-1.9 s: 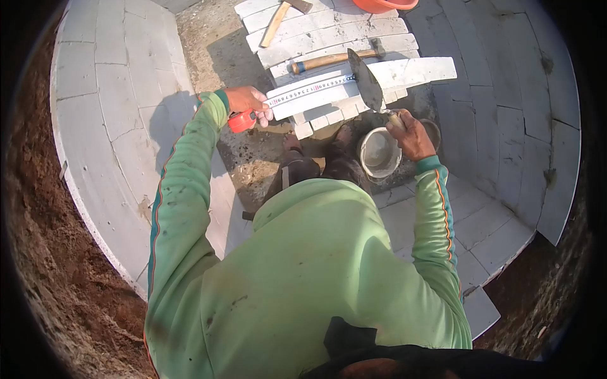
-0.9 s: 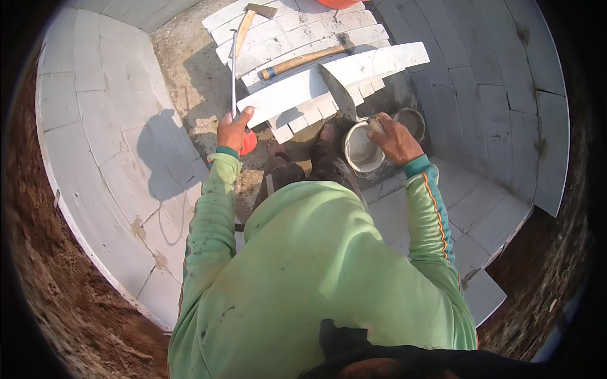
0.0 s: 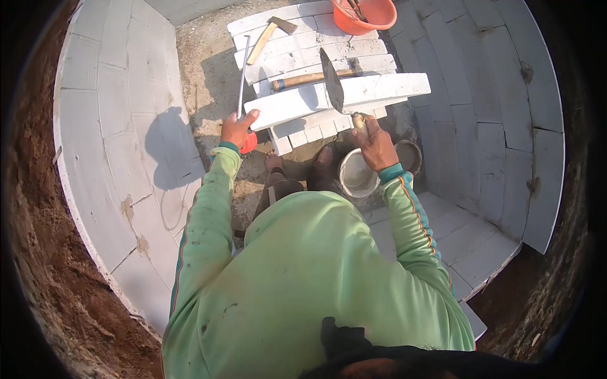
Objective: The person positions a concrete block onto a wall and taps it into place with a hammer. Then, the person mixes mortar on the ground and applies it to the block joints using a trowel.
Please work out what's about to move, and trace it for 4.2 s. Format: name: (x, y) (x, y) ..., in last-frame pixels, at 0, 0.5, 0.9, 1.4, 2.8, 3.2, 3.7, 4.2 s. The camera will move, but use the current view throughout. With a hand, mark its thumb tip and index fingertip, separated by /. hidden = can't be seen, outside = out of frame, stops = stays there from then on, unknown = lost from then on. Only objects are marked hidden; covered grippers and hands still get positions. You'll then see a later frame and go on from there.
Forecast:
trowel with wooden handle: (338, 93) (395, 77) (408, 94) (337, 97) (336, 99) (331, 96) (376, 80) (339, 96)
right hand: (354, 131)/(364, 119) (370, 131)/(379, 112) (371, 134)/(382, 121) (359, 128)/(369, 119) (353, 137)/(363, 130) (356, 132)/(367, 124) (361, 132)/(370, 126) (353, 133)/(364, 126)

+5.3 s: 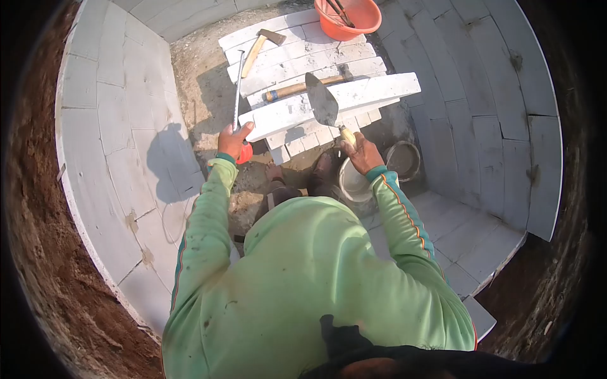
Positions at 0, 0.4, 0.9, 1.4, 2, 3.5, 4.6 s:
white concrete block: (332, 100) (332, 100) (332, 99) (332, 100) (334, 99) (339, 90) (339, 90)
trowel with wooden handle: (327, 108) (321, 107) (321, 88) (326, 92) (332, 107) (335, 119) (377, 240)
red tape measure: (245, 153) (245, 153) (244, 153) (246, 154) (246, 153) (228, 242) hidden
left hand: (251, 123)/(246, 126) (250, 123)/(244, 127) (250, 124)/(245, 127) (250, 123)/(246, 127) (252, 123)/(245, 125) (236, 228)/(235, 220) (312, 195)/(314, 188)
right hand: (344, 143)/(355, 137) (345, 143)/(356, 136) (339, 130)/(355, 125) (347, 130)/(363, 124) (345, 143)/(357, 138) (349, 151)/(357, 151) (364, 245)/(367, 250)

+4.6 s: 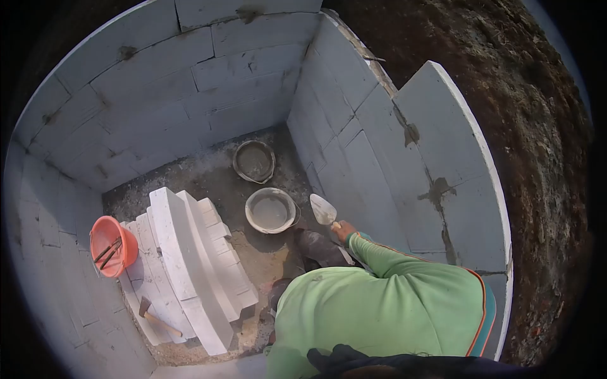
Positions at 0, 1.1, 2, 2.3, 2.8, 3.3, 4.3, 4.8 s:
trowel with wooden handle: (325, 212) (265, 153) (321, 111) (374, 86) (415, 54) (437, 57) (284, 176) (287, 175)
left hand: (280, 280)/(274, 275) (283, 313)/(282, 317) (249, 266)/(248, 269) (246, 258)/(245, 261) (248, 259)/(247, 261) (247, 256)/(248, 258) (245, 250)/(244, 253) (240, 249)/(240, 252)
right hand: (329, 230)/(337, 221) (274, 159)/(276, 159) (311, 128)/(316, 129) (375, 89)/(369, 92) (430, 58)/(415, 55) (460, 70)/(459, 61) (298, 189)/(299, 184) (295, 184)/(298, 187)

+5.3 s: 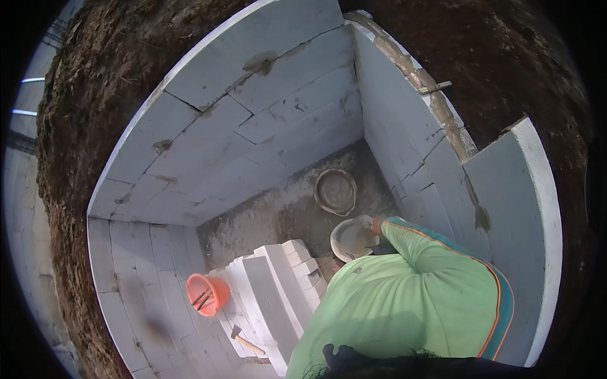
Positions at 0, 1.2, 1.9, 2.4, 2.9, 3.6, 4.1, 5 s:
white concrete block: (266, 305) (266, 305) (266, 305) (266, 305) (283, 301) (284, 307) (268, 336) (210, 305)
trowel with wooden handle: (360, 226) (280, 244) (213, 302) (227, 258) (238, 269) stops
red tape measure: hidden (286, 346) (257, 333) (258, 337) (258, 337) (258, 337) hidden hidden
left hand: (320, 300)/(321, 301) (285, 346)/(276, 343) (262, 333)/(251, 331) (268, 366)/(263, 368) (285, 374)/(291, 362) (282, 370)/(287, 364) outside (196, 357)/(176, 351)
right hand: (371, 232)/(373, 230) (304, 247)/(303, 240) (226, 302)/(228, 295) (232, 243)/(237, 231) (242, 246)/(249, 239) (240, 255)/(244, 251) (258, 261)/(262, 261) (227, 363)/(191, 342)

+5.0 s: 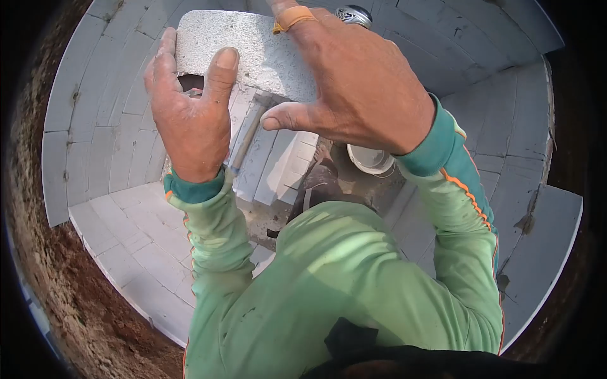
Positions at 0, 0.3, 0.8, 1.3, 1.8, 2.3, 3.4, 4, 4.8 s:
white concrete block: (249, 55) (332, 51) (407, 102) (464, 139) (562, 203) (576, 144) (561, 149) (556, 155) (547, 149)
left hand: (233, 53)/(175, 36) (311, 100)/(263, 34) (346, 84)/(375, 50) (482, 88)/(519, 115) unknown
right hand: (285, 117)/(280, 15) (388, 105)/(425, 41) (457, 128)/(486, 104) (452, 235)/(484, 234) unknown

